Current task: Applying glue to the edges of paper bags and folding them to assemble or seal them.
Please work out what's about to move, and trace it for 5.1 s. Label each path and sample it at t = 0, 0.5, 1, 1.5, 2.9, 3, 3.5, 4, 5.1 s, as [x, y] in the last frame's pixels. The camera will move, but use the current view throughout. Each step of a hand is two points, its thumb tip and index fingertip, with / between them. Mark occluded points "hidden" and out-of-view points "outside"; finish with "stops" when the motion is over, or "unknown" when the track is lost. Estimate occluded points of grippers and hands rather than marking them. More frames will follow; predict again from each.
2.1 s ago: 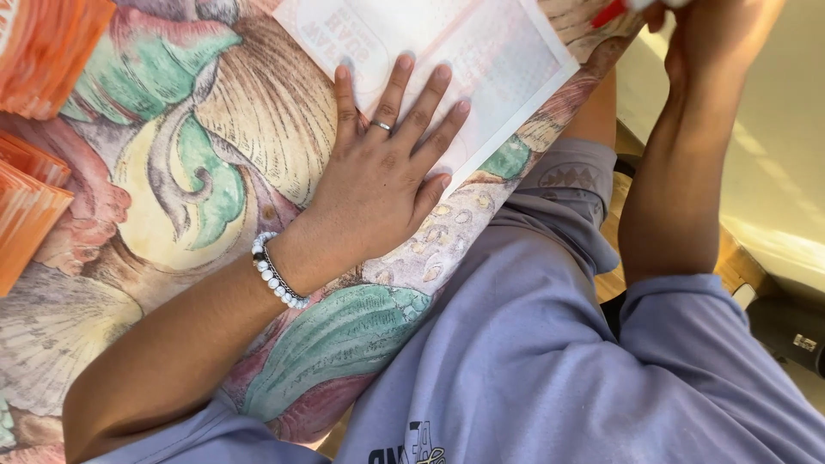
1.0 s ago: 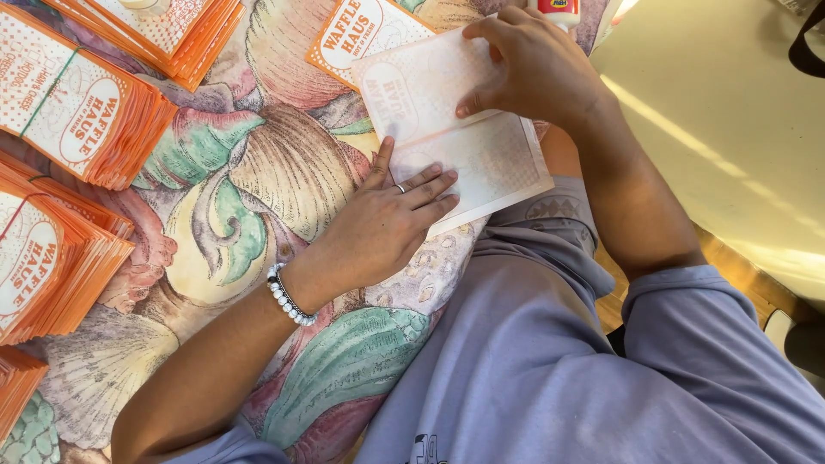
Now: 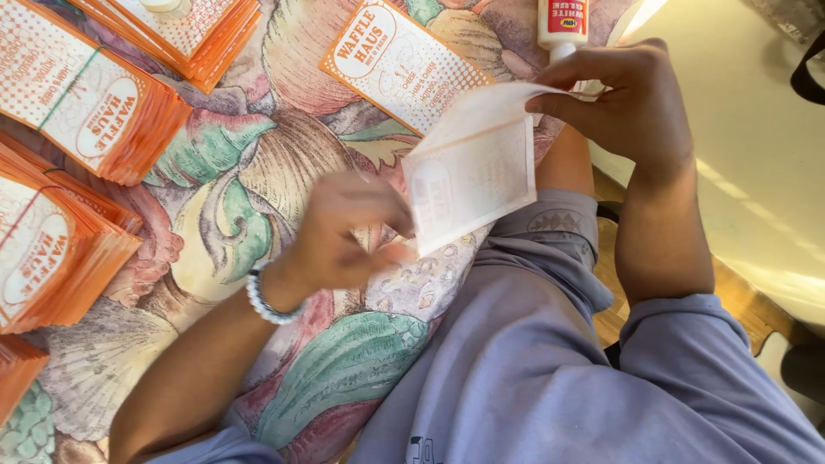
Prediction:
orange and white paper bag: [474, 161] [435, 241] [422, 168] [434, 176] [415, 149] [412, 137] [447, 164] [443, 158] [487, 182]
left hand: [397, 244]/[408, 235] [405, 163]/[444, 167] [387, 162]/[365, 204] [385, 159]/[387, 142] [327, 142]/[319, 128] [304, 130]/[302, 120] [373, 134]/[368, 137] [368, 134]/[361, 135] [419, 223]/[447, 174]
right hand: [521, 100]/[538, 88] [444, 164]/[428, 190] [544, 134]/[544, 10] [465, 156]/[562, 34] [471, 167]/[494, 46] [456, 179]/[489, 55] [516, 164]/[560, 35] [525, 111]/[586, 47] [505, 117]/[503, 116]

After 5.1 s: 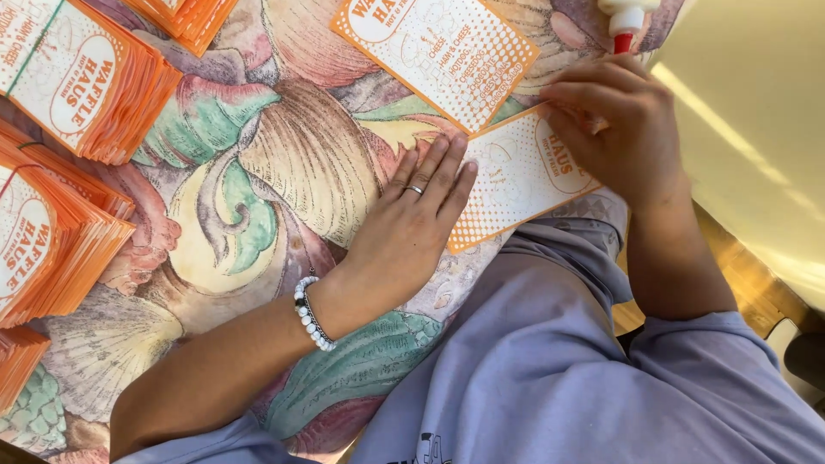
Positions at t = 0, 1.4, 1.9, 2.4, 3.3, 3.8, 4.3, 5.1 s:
left hand: [437, 216]/[473, 163] [441, 220]/[470, 164] [438, 222]/[459, 164] [442, 223]/[460, 169] [446, 172]/[444, 109] [451, 173]/[460, 110] [471, 192]/[451, 118] [465, 185]/[455, 115]
right hand: [546, 97]/[544, 96] [576, 105]/[575, 86] [550, 112]/[550, 104] [568, 130]/[566, 110] unknown

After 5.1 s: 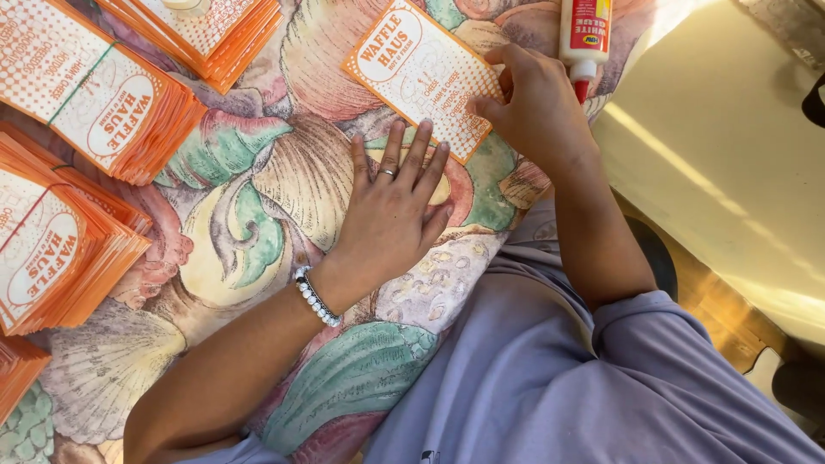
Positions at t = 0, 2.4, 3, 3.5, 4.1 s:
orange and white paper bag: [428, 80] [429, 134] [432, 133] [434, 145] [435, 146]
white glue bottle with red nozzle: [586, 28] [582, 87] [509, 177] [518, 184] [540, 164]
left hand: [455, 204]/[445, 146] [423, 213]/[447, 166] [432, 215]/[452, 160] stops
right hand: [470, 104]/[487, 59] [602, 73]/[622, 65] [464, 207]/[500, 172] [488, 197]/[561, 165] [507, 169]/[580, 150]

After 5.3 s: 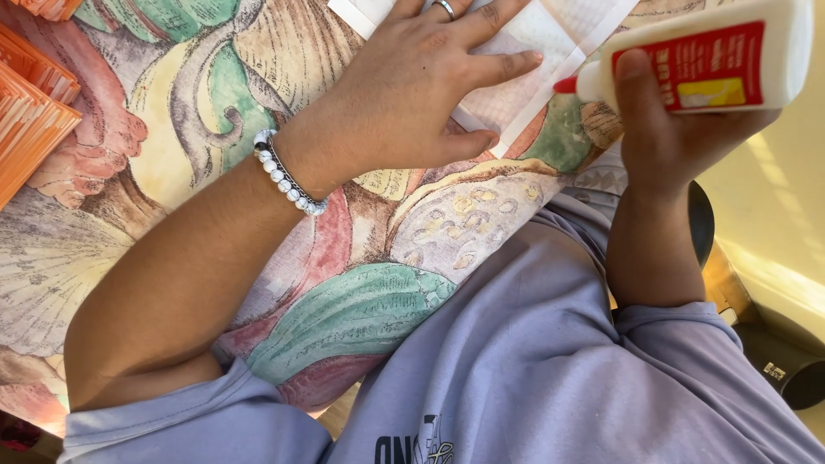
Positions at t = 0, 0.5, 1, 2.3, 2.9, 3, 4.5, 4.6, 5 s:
orange and white paper bag: [516, 39] [523, 33] [524, 36] outside outside outside hidden hidden [518, 26]
white glue bottle with red nozzle: [696, 64] [721, 50] [731, 47] outside outside outside [604, 31] [608, 25] [584, 94]
left hand: [495, 141]/[537, 61] [494, 142]/[537, 60] [495, 142]/[538, 59] [588, 47]/[592, 25] [716, 101]/[716, 65] [714, 79]/[711, 53] unknown
right hand: [638, 56]/[759, 57] [664, 36]/[772, 34] [673, 31]/[775, 36] outside outside outside [529, 81]/[546, 33] [537, 67]/[553, 12] [510, 111]/[605, 42]

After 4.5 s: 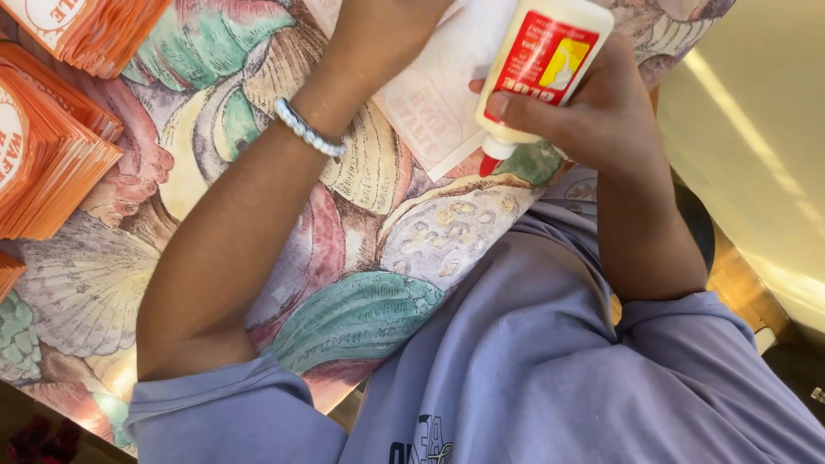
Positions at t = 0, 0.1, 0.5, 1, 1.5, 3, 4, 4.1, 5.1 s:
orange and white paper bag: hidden hidden [469, 65] [468, 80] [463, 79] [467, 85] [452, 72] [454, 68] [454, 58]
white glue bottle with red nozzle: [544, 64] [545, 59] [533, 118] [528, 152] [523, 162] [623, 103] [694, 58] [633, 103] [655, 84]
right hand: [486, 108]/[498, 68] [490, 97]/[501, 51] [479, 134]/[556, 72] [488, 159]/[561, 127] [497, 151]/[549, 124] [585, 94]/[669, 100] [658, 48]/[730, 57] [600, 89]/[678, 76] [615, 76]/[686, 77]

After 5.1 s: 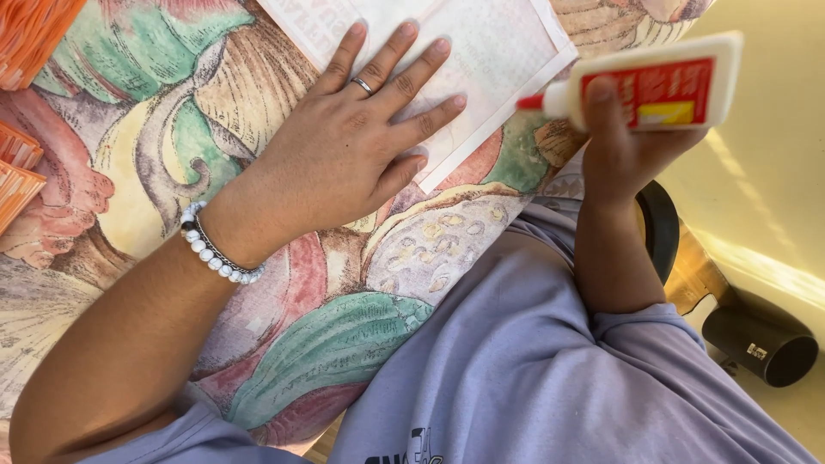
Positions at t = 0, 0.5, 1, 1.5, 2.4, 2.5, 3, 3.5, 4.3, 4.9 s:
orange and white paper bag: [445, 64] [435, 58] [421, 37] [428, 31] [473, 118] [477, 111] [442, 215] [480, 263] [545, 151] [548, 184]
white glue bottle with red nozzle: [651, 90] [705, 53] outside outside outside stops
left hand: [424, 157]/[463, 102] [423, 157]/[463, 101] [423, 159]/[462, 104] [412, 152]/[455, 136] [387, 154]/[447, 163] [384, 180]/[430, 191] [408, 53]/[478, 132] [480, 170]/[481, 163] [480, 133]/[481, 87] [485, 152]/[488, 128]
right hand: [603, 78]/[673, 79] [656, 38]/[700, 42] outside outside [518, 79]/outside [516, 67]/outside [506, 174]/[504, 155] [565, 215]/[552, 154] [566, 111]/outside [622, 130]/outside

